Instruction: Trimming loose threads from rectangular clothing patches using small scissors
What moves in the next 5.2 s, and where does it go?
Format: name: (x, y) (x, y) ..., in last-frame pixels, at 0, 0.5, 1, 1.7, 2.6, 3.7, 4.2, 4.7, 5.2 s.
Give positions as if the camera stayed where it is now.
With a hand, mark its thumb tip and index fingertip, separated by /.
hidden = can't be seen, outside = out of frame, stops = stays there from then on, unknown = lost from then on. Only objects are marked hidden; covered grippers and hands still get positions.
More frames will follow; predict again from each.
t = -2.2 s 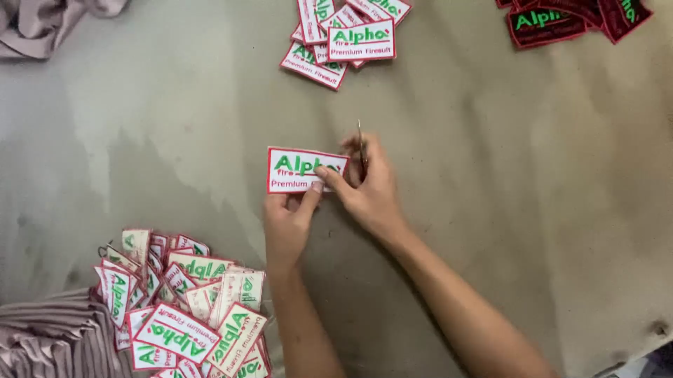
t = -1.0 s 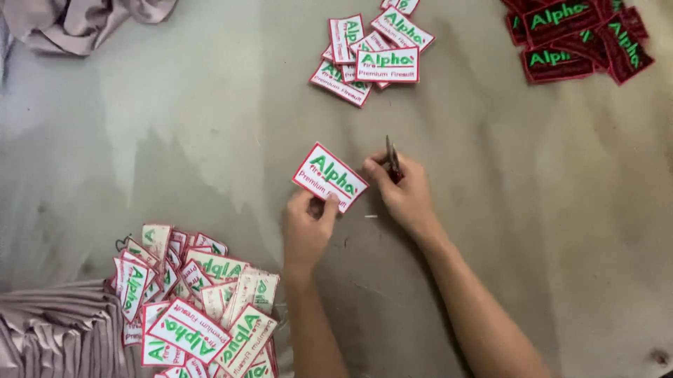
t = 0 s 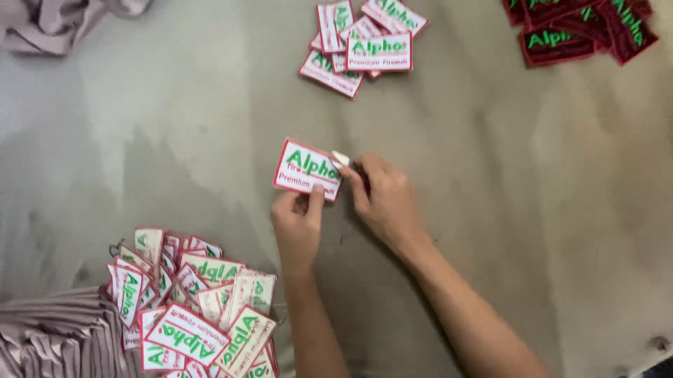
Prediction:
white Alpha patch with red border: (310, 170) (311, 174) (285, 169) (278, 166) (282, 165) (269, 167) (267, 168) (266, 171) (273, 171)
small metal thread snips: (350, 165) (359, 163) (343, 175) (336, 176) (349, 165) (327, 189) (327, 186) (330, 182) (323, 191)
left hand: (319, 186)/(322, 190) (320, 190)/(322, 192) (290, 175)/(311, 180) (278, 176)/(299, 181) (282, 176)/(304, 183) (268, 179)/(292, 182) (273, 179)/(290, 182) stops
right hand: (345, 170)/(356, 171) (359, 162)/(364, 171) (337, 184)/(347, 171) (338, 185)/(343, 175) (347, 172)/(351, 168) (329, 196)/(332, 185) (328, 192)/(338, 182) (330, 186)/(338, 179) (324, 196)/(334, 188)

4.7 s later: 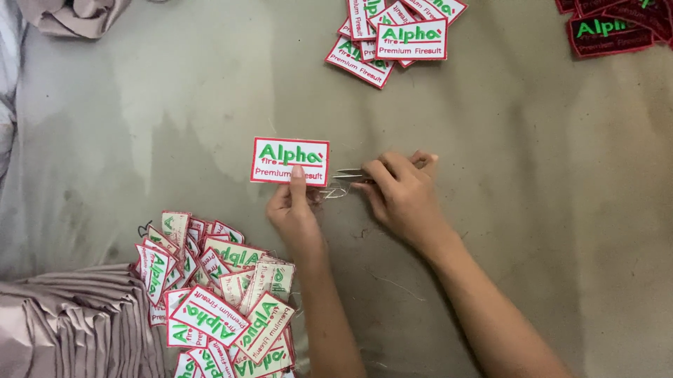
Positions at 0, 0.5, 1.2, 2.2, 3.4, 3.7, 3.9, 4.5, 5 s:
white Alpha patch with red border: (290, 162) (297, 162) (298, 159) (304, 157) (311, 152) (310, 155) (308, 157) (301, 155) (302, 156)
small metal thread snips: (354, 175) (347, 185) (346, 189) (360, 166) (358, 168) (356, 172) (352, 173) (362, 168) (359, 168)
left hand: (297, 171)/(312, 177) (302, 172)/(316, 177) (306, 171)/(321, 182) (309, 171)/(322, 180) (315, 167)/(329, 181) (317, 171)/(328, 184) (315, 171)/(326, 179) (306, 169)/(320, 178) (307, 169)/(322, 176)
right hand: (355, 180)/(364, 173) (348, 189)/(359, 181) (346, 194)/(355, 185) (358, 175)/(366, 160) (359, 175)/(365, 168) (356, 181)/(360, 168) (358, 180)/(359, 172) (358, 178)/(364, 164) (358, 179)/(362, 162)

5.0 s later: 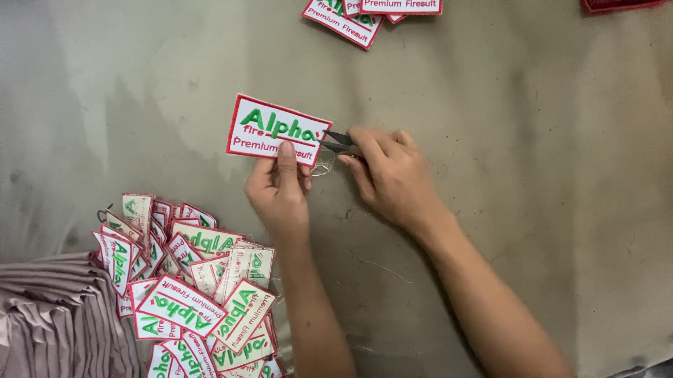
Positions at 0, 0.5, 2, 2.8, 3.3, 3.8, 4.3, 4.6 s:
white Alpha patch with red border: (279, 130) (296, 135) (280, 139) (283, 144) (284, 146) (294, 141) (288, 144) (286, 144)
left hand: (285, 146)/(302, 154) (309, 145)/(321, 157) (296, 149)/(302, 157) (297, 152)/(303, 158) (299, 151)/(306, 160) (309, 147)/(316, 155) (301, 151)/(307, 159) (300, 151)/(307, 156)
right hand: (343, 157)/(347, 137) (338, 156)/(348, 138) (339, 164)/(352, 148) (338, 163)/(348, 152) (339, 159)/(347, 147) (334, 161)/(345, 147) (337, 163)/(345, 151) (339, 164)/(346, 153)

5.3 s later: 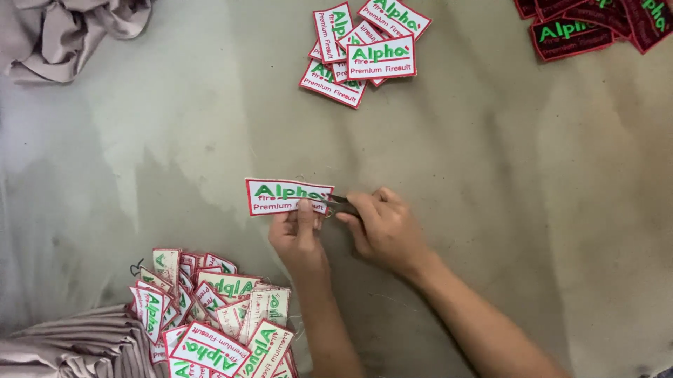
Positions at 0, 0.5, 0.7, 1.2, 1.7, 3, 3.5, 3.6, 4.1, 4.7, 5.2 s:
white Alpha patch with red border: (289, 197) (293, 196) (292, 197) (319, 192) (294, 192) (285, 196) (288, 200) (289, 200) (295, 199) stops
small metal thread snips: (341, 204) (342, 200) (358, 195) (379, 195) (354, 200) (355, 196) (346, 202) (346, 201) (350, 199) stops
left hand: (304, 201)/(311, 208) (305, 201)/(314, 208) (305, 200)/(312, 209) (331, 199)/(336, 210) (306, 204)/(301, 200) (300, 209)/(307, 202) (309, 210)/(302, 199) (307, 210)/(299, 198) (326, 207)/(314, 196) (326, 207)/(314, 195) (321, 204)/(310, 196)
right hand: (340, 213)/(346, 204) (342, 208)/(345, 206) (359, 202)/(359, 201) (354, 191)/(355, 191) (349, 207)/(348, 188) (349, 206)/(352, 188) (341, 211)/(344, 197) (341, 210)/(344, 196) (347, 208)/(347, 193) (350, 201)/(349, 194) (343, 205)/(349, 193)

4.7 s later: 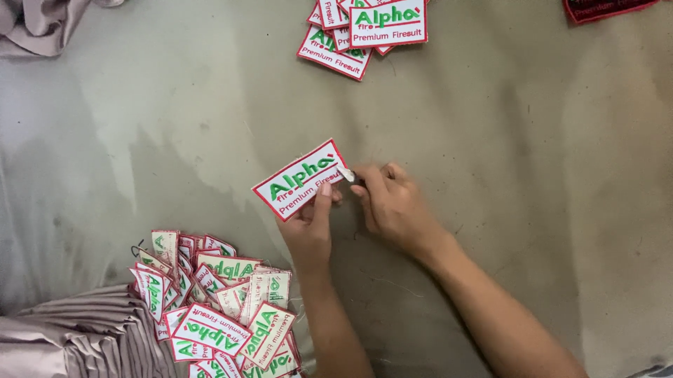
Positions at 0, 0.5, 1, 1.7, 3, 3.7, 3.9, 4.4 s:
white Alpha patch with red border: (301, 180) (297, 177) (300, 177) (300, 175) (252, 206) (360, 183) (339, 230) (389, 80)
small metal thread snips: (353, 176) (350, 178) (351, 174) (358, 172) (311, 248) (402, 229) (399, 259) hidden
left hand: (326, 190)/(314, 177) (321, 187)/(309, 178) (328, 186)/(313, 179) (323, 183)/(311, 175) (281, 254)/(277, 239) (307, 321)/(310, 303) (264, 297)/(262, 289) (266, 324)/(268, 318)
right hand: (351, 184)/(349, 176) (343, 188)/(350, 174) (351, 183)/(355, 179) (350, 182)/(360, 171) (294, 256)/(295, 253) (388, 229)/(379, 228) (379, 268)/(386, 277) (416, 136)/(423, 169)

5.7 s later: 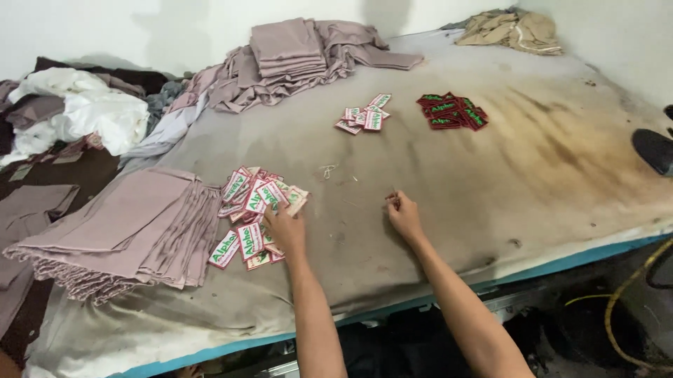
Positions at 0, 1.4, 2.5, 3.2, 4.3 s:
small metal thread snips: (395, 195) (414, 243) (401, 256) (387, 258) (387, 258)
white Alpha patch with red border: (273, 197) (383, 244) (385, 250) (386, 252) (387, 245)
left hand: (300, 212)/(284, 204) (383, 254)/(380, 254) (370, 252)/(372, 253) stops
right hand: (390, 202)/(387, 199) (397, 246)/(396, 246) (398, 265)/(410, 246) (389, 264)/(393, 258) (388, 264)/(388, 256)

